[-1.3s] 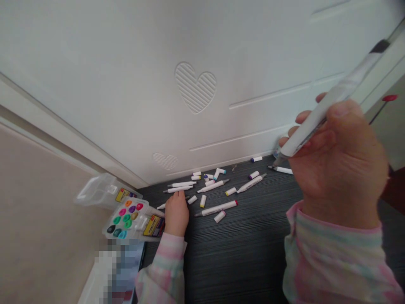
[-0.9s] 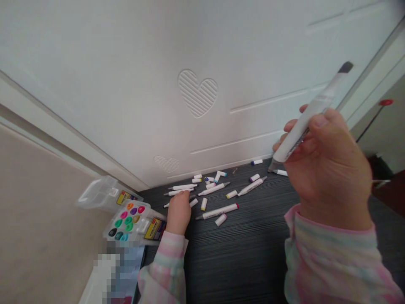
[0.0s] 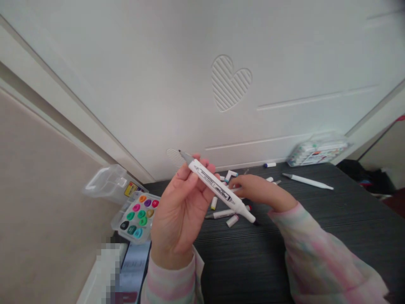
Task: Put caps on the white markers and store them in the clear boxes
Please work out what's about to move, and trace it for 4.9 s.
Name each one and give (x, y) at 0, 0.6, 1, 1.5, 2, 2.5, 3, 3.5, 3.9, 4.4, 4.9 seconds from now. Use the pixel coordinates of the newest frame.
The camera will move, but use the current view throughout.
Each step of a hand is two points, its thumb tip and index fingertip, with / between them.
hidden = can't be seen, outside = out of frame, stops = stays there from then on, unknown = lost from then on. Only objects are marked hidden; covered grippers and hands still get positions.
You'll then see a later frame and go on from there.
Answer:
white dual-tip marker: (237, 189) (231, 194) (227, 196) hidden hidden hidden (236, 189) stops
white dual-tip marker: hidden (184, 177) (180, 170) (227, 182) (237, 173) (251, 169) (296, 141) (294, 146) (298, 143) (303, 133) (292, 136)
left hand: (197, 174)/(198, 159) (174, 170)/(176, 159) (162, 169)/(159, 159) (204, 172)/(207, 159) (217, 177)/(218, 158) (191, 170)/(221, 152) (156, 178)/(224, 151) (169, 171)/(229, 151) (179, 162)/(199, 148) (205, 173)/(209, 171) (209, 176)/(208, 174)

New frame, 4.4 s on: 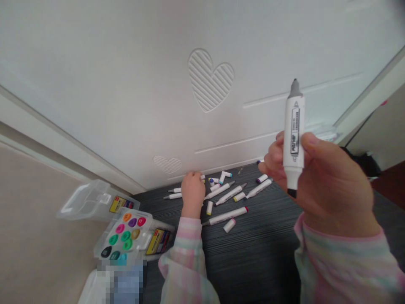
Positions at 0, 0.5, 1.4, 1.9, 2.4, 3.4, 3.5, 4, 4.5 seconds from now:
white dual-tip marker: (294, 137) (284, 140) (302, 143) (313, 163) (293, 169) (270, 183) (270, 184) (263, 184) (253, 187)
white cap with purple end: hidden hidden (215, 175) (226, 203) (228, 209) (232, 207) (232, 208) (228, 217) (218, 219)
left hand: (198, 178)/(202, 175) (202, 180)/(202, 178) (216, 180)/(214, 174) (224, 204)/(225, 201) (231, 212)/(227, 208) (233, 213)/(231, 208) (233, 214)/(232, 208) (243, 220)/(240, 207) (236, 212)/(234, 210)
right hand: (290, 135)/(287, 154) (284, 135)/(280, 154) (290, 137)/(290, 146) (319, 133)/(312, 161) (289, 146)/(291, 166) (261, 160)/(263, 183) (261, 160)/(264, 183) (253, 165)/(250, 188) (245, 170)/(242, 189)

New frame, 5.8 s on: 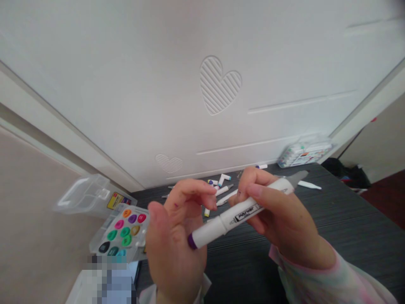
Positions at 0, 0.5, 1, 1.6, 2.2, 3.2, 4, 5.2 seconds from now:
white dual-tip marker: (253, 207) (247, 223) (248, 227) (254, 227) (254, 222) (210, 178) (232, 237) (251, 246)
white cap with purple end: (206, 234) (199, 249) (198, 250) (204, 251) (205, 246) hidden (223, 260) (228, 257)
white cap with pink end: hidden hidden (205, 231) (205, 231) (205, 231) (231, 239) hidden (232, 225)
left hand: (154, 199)/(215, 198) (164, 186)/(198, 202) (185, 192)/(205, 205) (196, 195)/(213, 215) (196, 194)/(213, 217) (206, 204)/(203, 196) (233, 239)/(231, 240) (217, 233)/(233, 244)
right hand: (248, 187)/(246, 204) (242, 199)/(244, 218) (245, 202)/(251, 226) (247, 201)/(260, 227) (244, 198)/(255, 223) (232, 244)/(228, 244) (238, 239)/(227, 230) (244, 238)/(241, 246)

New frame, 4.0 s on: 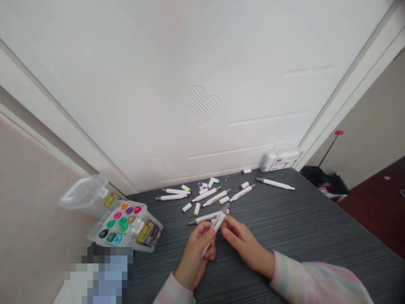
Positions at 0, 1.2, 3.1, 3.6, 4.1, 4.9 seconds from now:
white dual-tip marker: (215, 228) (231, 235) (219, 216) (219, 218) (214, 216) (225, 231)
white cap with purple end: (206, 247) (211, 245) (202, 233) (202, 233) (198, 234) (206, 244)
left hand: (215, 228)/(214, 232) (202, 225)/(217, 236) (210, 225)/(210, 227) (210, 226)/(210, 228) (207, 226)/(207, 229) (205, 228)/(213, 231)
right hand: (220, 229)/(213, 224) (225, 228)/(223, 237) unknown

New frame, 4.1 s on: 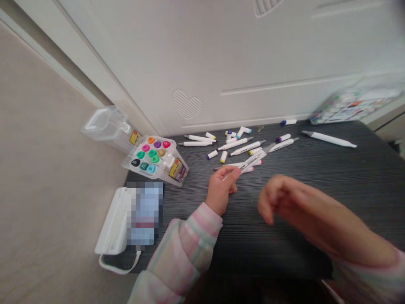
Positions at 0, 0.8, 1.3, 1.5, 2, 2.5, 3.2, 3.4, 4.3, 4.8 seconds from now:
white dual-tip marker: (249, 161) (260, 177) (267, 170) stops
white cap with purple end: (228, 176) (236, 185) (244, 174) (252, 177) stops
left hand: (241, 169)/(238, 173) (237, 172)/(244, 175) (241, 174)/(246, 170) (248, 177)/(250, 174) (253, 180)/(252, 191) (249, 179)/(247, 184) (246, 179)/(246, 182) (248, 177)/(247, 183) (250, 176)/(246, 188) (250, 176)/(246, 188)

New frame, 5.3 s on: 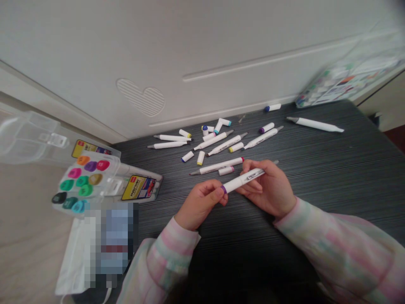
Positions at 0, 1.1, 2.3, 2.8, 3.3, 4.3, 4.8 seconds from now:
white dual-tip marker: (249, 177) (249, 176) (247, 178) (247, 178) (244, 182) (251, 189) (252, 189)
white cap with purple end: (230, 186) (230, 185) (228, 186) (225, 187) (218, 194) (223, 198) (227, 199)
left hand: (225, 189)/(223, 200) (224, 187)/(222, 199) (224, 187)/(223, 201) (220, 189)/(223, 186) (228, 189)/(228, 192) (242, 197)/(235, 196) (246, 197)/(242, 192)
right hand: (250, 162)/(251, 174) (250, 163)/(251, 173) (249, 165)/(252, 176) (248, 164)/(249, 176) (242, 168)/(239, 182) (247, 176)/(246, 190) (250, 177)/(249, 189)

